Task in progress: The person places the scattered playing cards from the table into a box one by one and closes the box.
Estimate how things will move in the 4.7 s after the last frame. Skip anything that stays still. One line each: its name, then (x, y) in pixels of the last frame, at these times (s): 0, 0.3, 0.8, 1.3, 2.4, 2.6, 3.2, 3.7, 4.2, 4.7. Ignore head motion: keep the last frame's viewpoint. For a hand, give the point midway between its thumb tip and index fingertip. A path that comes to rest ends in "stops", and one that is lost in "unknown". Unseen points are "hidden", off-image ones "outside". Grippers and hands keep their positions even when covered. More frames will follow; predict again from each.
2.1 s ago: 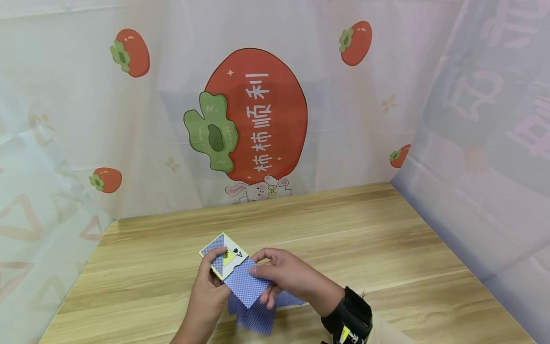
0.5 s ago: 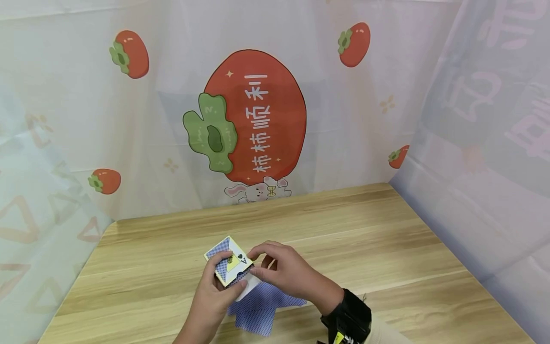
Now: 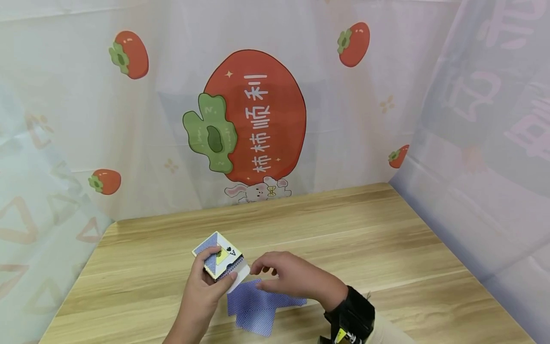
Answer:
blue-backed playing card: (256, 314) (256, 314) (256, 314) (256, 314) (260, 324) (257, 325) (250, 331) (248, 337) (254, 322) (257, 270)
right hand: (249, 283) (257, 294) (267, 308) (260, 317) (259, 324) (258, 326) (247, 341) outside (247, 321) (253, 266)

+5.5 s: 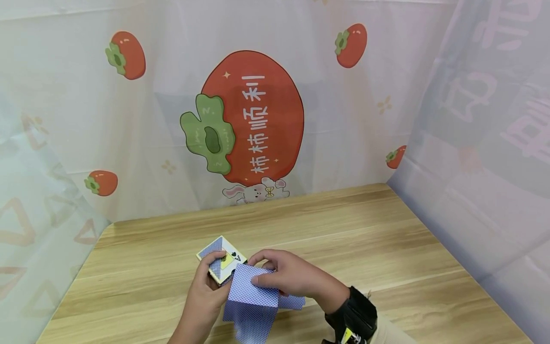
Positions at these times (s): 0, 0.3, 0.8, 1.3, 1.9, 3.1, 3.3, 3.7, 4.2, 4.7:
playing card box: (221, 260) (223, 260) (219, 259) (218, 258) (218, 259) (216, 259) (222, 259) (230, 263) stops
blue-backed playing card: (254, 286) (254, 284) (253, 282) (253, 279) (246, 279) (240, 275) (239, 274) hidden hidden hidden
left hand: (227, 267) (229, 268) (226, 267) (224, 266) (224, 268) (223, 268) (229, 271) (238, 276) stops
right hand: (245, 277) (245, 273) (244, 272) (244, 265) (243, 265) (236, 270) (238, 266) (240, 265) (238, 268) (239, 272)

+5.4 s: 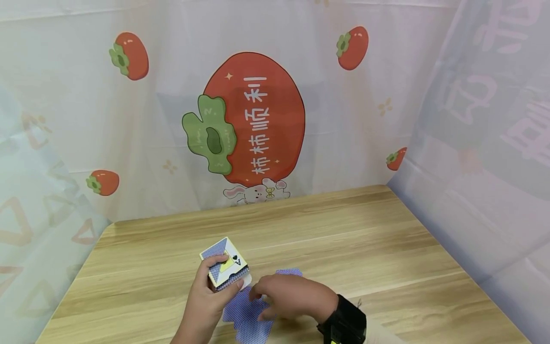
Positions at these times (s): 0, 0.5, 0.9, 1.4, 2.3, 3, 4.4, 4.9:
blue-backed playing card: (253, 325) (253, 325) (253, 327) (246, 334) (244, 329) (251, 332) (249, 325) (245, 314)
right hand: (249, 314) (260, 324) (245, 335) outside (234, 336) (242, 343) (237, 331) (235, 304)

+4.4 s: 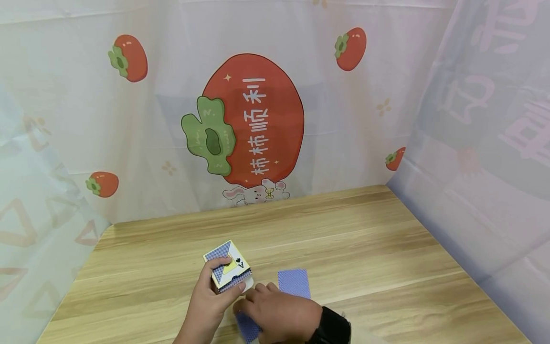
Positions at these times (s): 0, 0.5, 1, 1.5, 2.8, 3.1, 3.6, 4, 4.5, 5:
blue-backed playing card: (248, 326) (245, 315) (249, 299) (259, 273) (254, 293) (254, 295) (251, 293) (250, 293) (243, 286) (240, 280)
blue-backed playing card: hidden hidden (267, 323) (281, 324) stops
right hand: (237, 332) (235, 305) (235, 293) (247, 274) (242, 270) (243, 268) (243, 265) (247, 264) (240, 264) (237, 273)

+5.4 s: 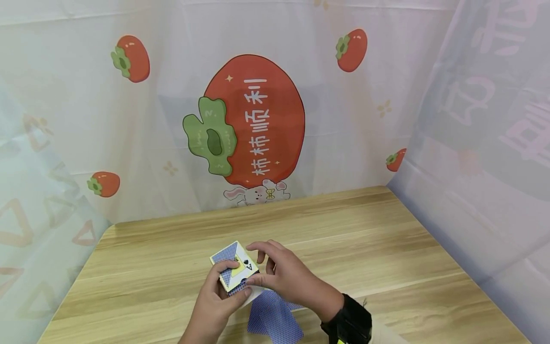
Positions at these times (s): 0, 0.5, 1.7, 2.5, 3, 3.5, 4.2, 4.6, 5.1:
playing card box: (235, 267) (234, 267) (221, 261) (224, 264) stops
blue-backed playing card: (281, 321) (281, 321) (281, 321) (271, 330) (269, 319) (273, 319) (274, 321) (276, 318) (268, 294)
left hand: (239, 278) (241, 277) (226, 268) (229, 270) stops
right hand: (241, 267) (240, 270) (279, 320) (250, 337) (254, 323) (256, 319) (256, 326) (262, 321) (265, 295)

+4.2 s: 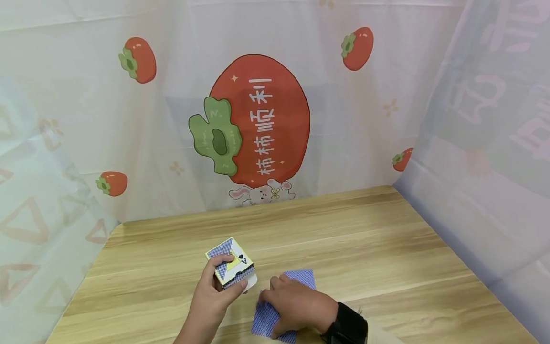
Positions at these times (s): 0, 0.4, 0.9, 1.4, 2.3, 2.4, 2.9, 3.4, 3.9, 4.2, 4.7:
blue-backed playing card: (279, 321) (281, 318) (273, 293) (272, 271) (261, 294) (262, 295) (259, 297) (257, 296) (247, 286) hidden hidden
left hand: (235, 270) (236, 272) (237, 271) (235, 270) (235, 271) (235, 271) (237, 273) (238, 274) (239, 274) (244, 277) (243, 276)
right hand: (261, 325) (267, 321) (270, 294) (271, 266) (256, 287) (257, 287) (255, 287) (253, 282) (255, 278) (256, 271) (254, 276)

